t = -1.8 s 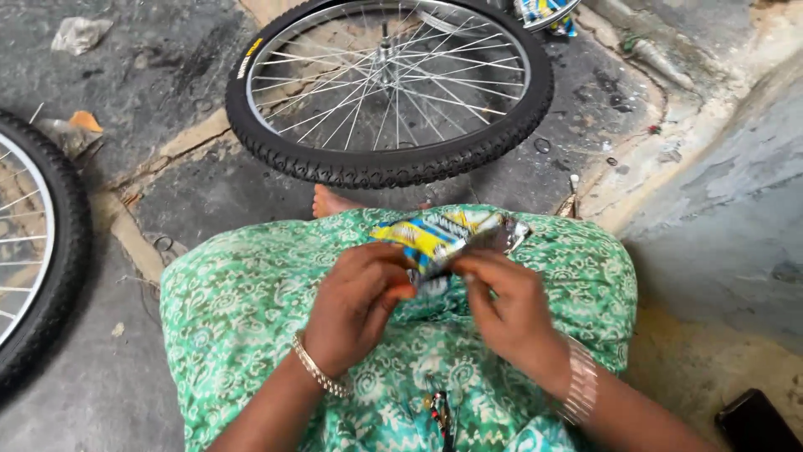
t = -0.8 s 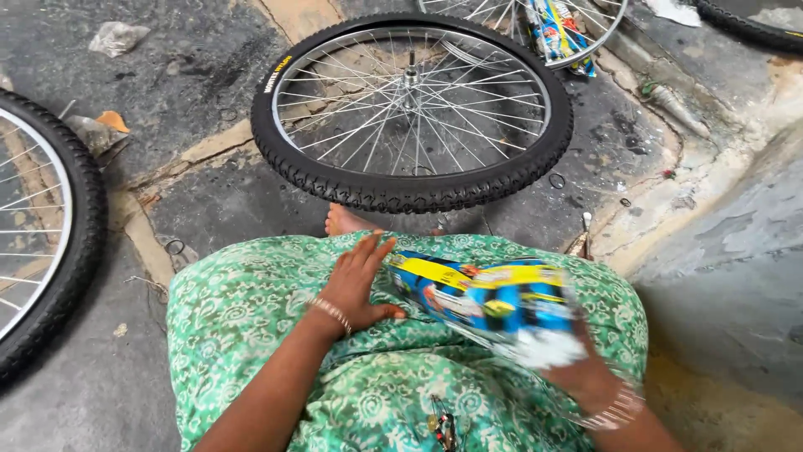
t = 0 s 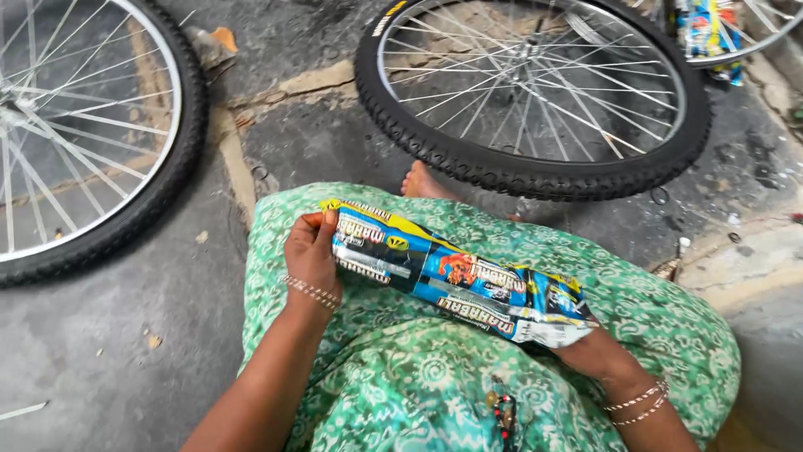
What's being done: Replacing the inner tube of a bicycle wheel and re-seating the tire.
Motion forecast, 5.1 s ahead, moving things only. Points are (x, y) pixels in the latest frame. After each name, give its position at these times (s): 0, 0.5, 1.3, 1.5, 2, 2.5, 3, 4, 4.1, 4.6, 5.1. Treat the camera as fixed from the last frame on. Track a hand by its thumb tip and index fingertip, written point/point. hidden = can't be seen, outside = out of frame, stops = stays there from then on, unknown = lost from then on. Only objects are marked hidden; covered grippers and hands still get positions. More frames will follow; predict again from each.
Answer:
blue and yellow plastic tube wrapper: (458, 274) (426, 238) (368, 290) (271, 259) hidden hidden hidden (243, 13) stops
black rubber inner tube: hidden hidden hidden (447, 353) (423, 334) (450, 277) (501, 256) (492, 256) (496, 258) (492, 216) (446, 179)
small black rubber band: hidden hidden hidden hidden hidden hidden (530, 214) (551, 229) (557, 229) (583, 226) (608, 223)
left hand: (328, 212)/(330, 216) (321, 191)/(317, 187) (421, 259)/(439, 237) (320, 284)/(335, 263) (286, 290)/(314, 285) (461, 289)/(453, 236) (496, 288)/(488, 215) (465, 296)/(489, 232) (464, 290)/(495, 237) (472, 249)/(477, 198) (455, 181)/(448, 168)
right hand: (530, 330)/(525, 301) (524, 295)/(510, 271) (533, 260)/(478, 272) (487, 319)/(468, 276) (496, 294)/(497, 281) (519, 250)/(529, 229) (557, 226)/(567, 215) (538, 251)/(550, 248) (568, 240)/(582, 237) (718, 248)/(779, 224) (472, 266)/(464, 244)

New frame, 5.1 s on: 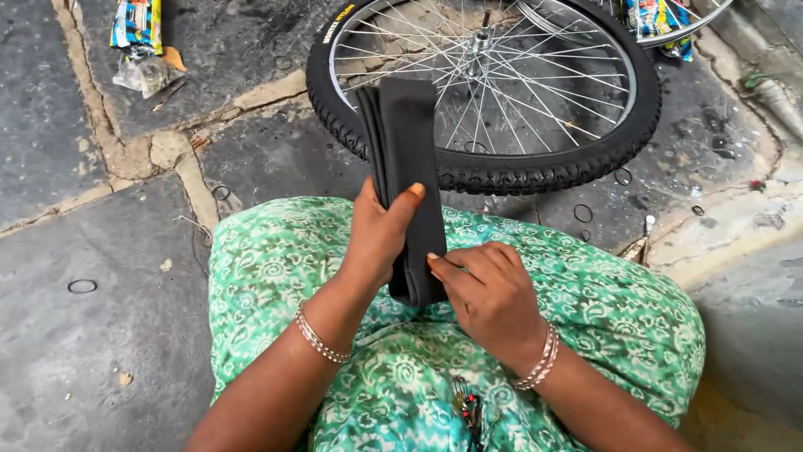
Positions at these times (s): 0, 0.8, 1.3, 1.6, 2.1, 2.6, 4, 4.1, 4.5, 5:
black rubber inner tube: (408, 188) (367, 164) (510, 215) (457, 232) (444, 279) (447, 275) (403, 267) (408, 267) (401, 279) (391, 286)
left hand: (418, 189)/(411, 174) (353, 142)/(361, 144) (487, 255)/(451, 169) (283, 218)/(292, 195) (329, 273)/(326, 221) (160, 249)/(194, 243) (435, 275)/(446, 267) (442, 284)/(439, 248) (441, 310)/(445, 244) (429, 318)/(426, 281)
right hand: (443, 278)/(432, 257) (473, 322)/(482, 317) (556, 219)/(607, 171) (666, 318)/(719, 260) (588, 304)/(629, 265) (782, 353)/(765, 334) (486, 271)/(488, 259) (473, 275)/(481, 270) (481, 277)/(485, 300) (457, 295)/(465, 289)

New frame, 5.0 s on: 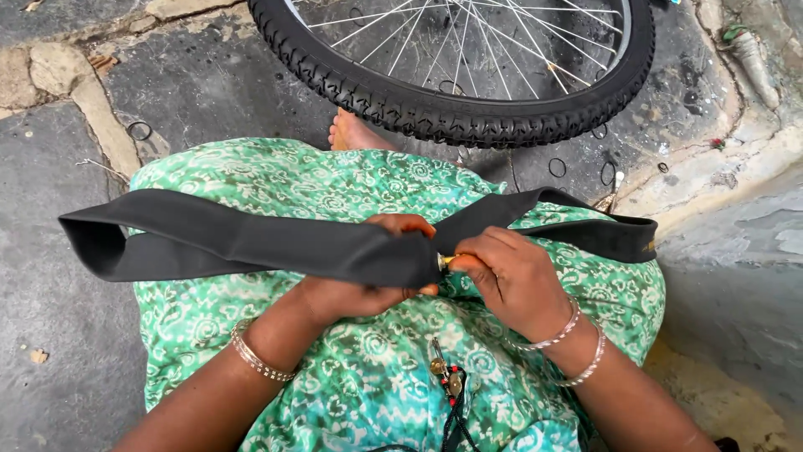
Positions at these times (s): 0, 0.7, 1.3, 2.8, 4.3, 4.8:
black rubber inner tube: (383, 251) (396, 244) (397, 244) (398, 248) (441, 236) (439, 235)
left hand: (429, 287)/(426, 246) (438, 291)/(434, 254) (440, 291)/(439, 234) (442, 291)/(443, 233) (406, 265)/(398, 210) (410, 259)/(398, 211)
right hand: (456, 261)/(463, 254) (476, 255)/(467, 240) (467, 251)/(453, 255) (470, 254)/(461, 251) (700, 376)/(695, 364) (628, 365)/(627, 355)

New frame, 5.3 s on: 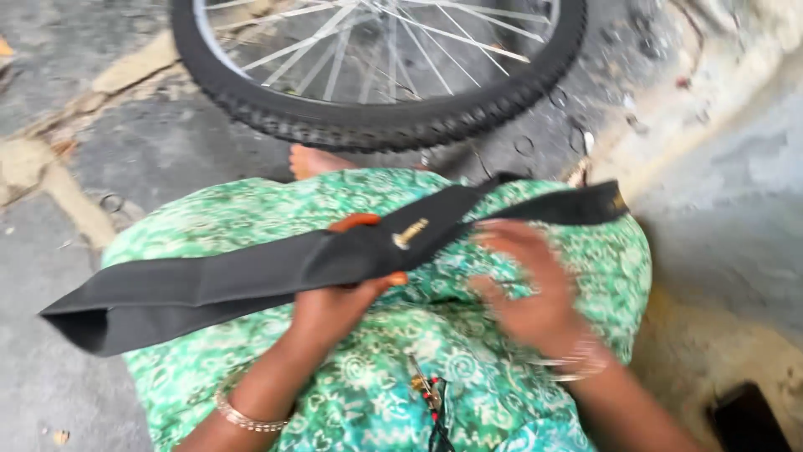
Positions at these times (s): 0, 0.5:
black rubber inner tube: (364, 251) (295, 244)
left hand: (401, 276)/(376, 224) (353, 336)/(328, 282)
right hand: (488, 279)/(500, 239) (400, 195)/(387, 177)

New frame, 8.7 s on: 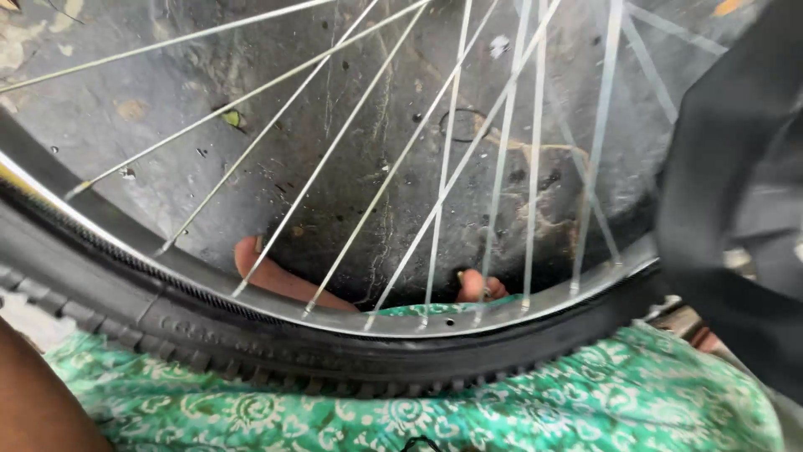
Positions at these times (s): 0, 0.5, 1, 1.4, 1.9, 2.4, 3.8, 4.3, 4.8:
black rubber inner tube: hidden outside (722, 168) (545, 248) (526, 252) (503, 254) (525, 261) (509, 241) (533, 188)
spoked bicycle wheel with black tire: (427, 113) outside outside outside outside outside (467, 2) (467, 2) outside
left hand: (194, 416)/(174, 301) (361, 427)/(399, 339) (261, 344)/(288, 282) (257, 326)/(284, 287) (260, 326)/(292, 294) (281, 336)/(321, 305) (309, 357)/(307, 334) (322, 289)/(305, 283) (319, 225)/(346, 189)

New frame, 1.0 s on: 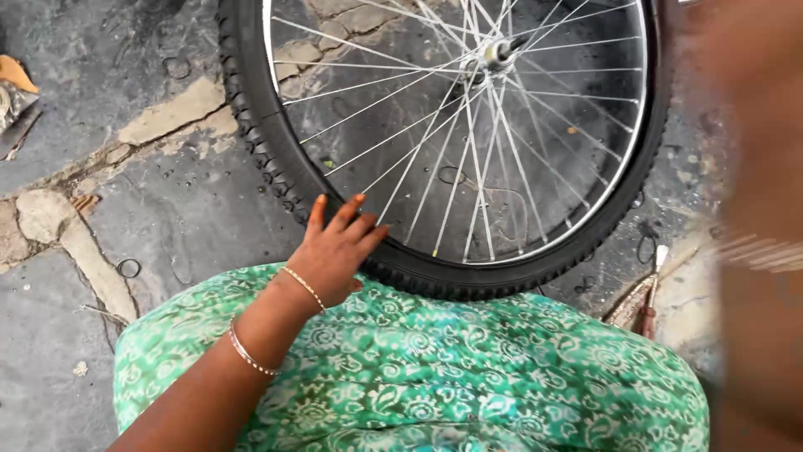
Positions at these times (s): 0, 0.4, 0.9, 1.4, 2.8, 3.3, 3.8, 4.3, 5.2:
black rubber inner tube: (587, 178) (506, 196) (501, 213) (491, 221) (504, 232) (495, 220) (506, 196) (511, 200) (501, 200)
spoked bicycle wheel with black tire: (489, 60) (485, 49) (486, 68) (479, 87) (470, 117) (470, 115) (460, 102) (458, 95) (449, 94)
left hand: (355, 267)/(380, 224) (357, 251)/(376, 230) (358, 253)/(380, 234) (373, 250)/(396, 237) (385, 268)/(381, 265) (393, 238)/(382, 239) (392, 213)/(407, 198) (398, 215)/(406, 211) (384, 235)/(406, 208)
right hand: (565, 34)/outside (407, 216)/(413, 203) (412, 259)/(409, 235) (428, 277)/(405, 250) (411, 280)/(414, 274) (413, 264)/(416, 256) (422, 245)/(422, 233) (422, 246)/(419, 230) (437, 271)/(419, 230)

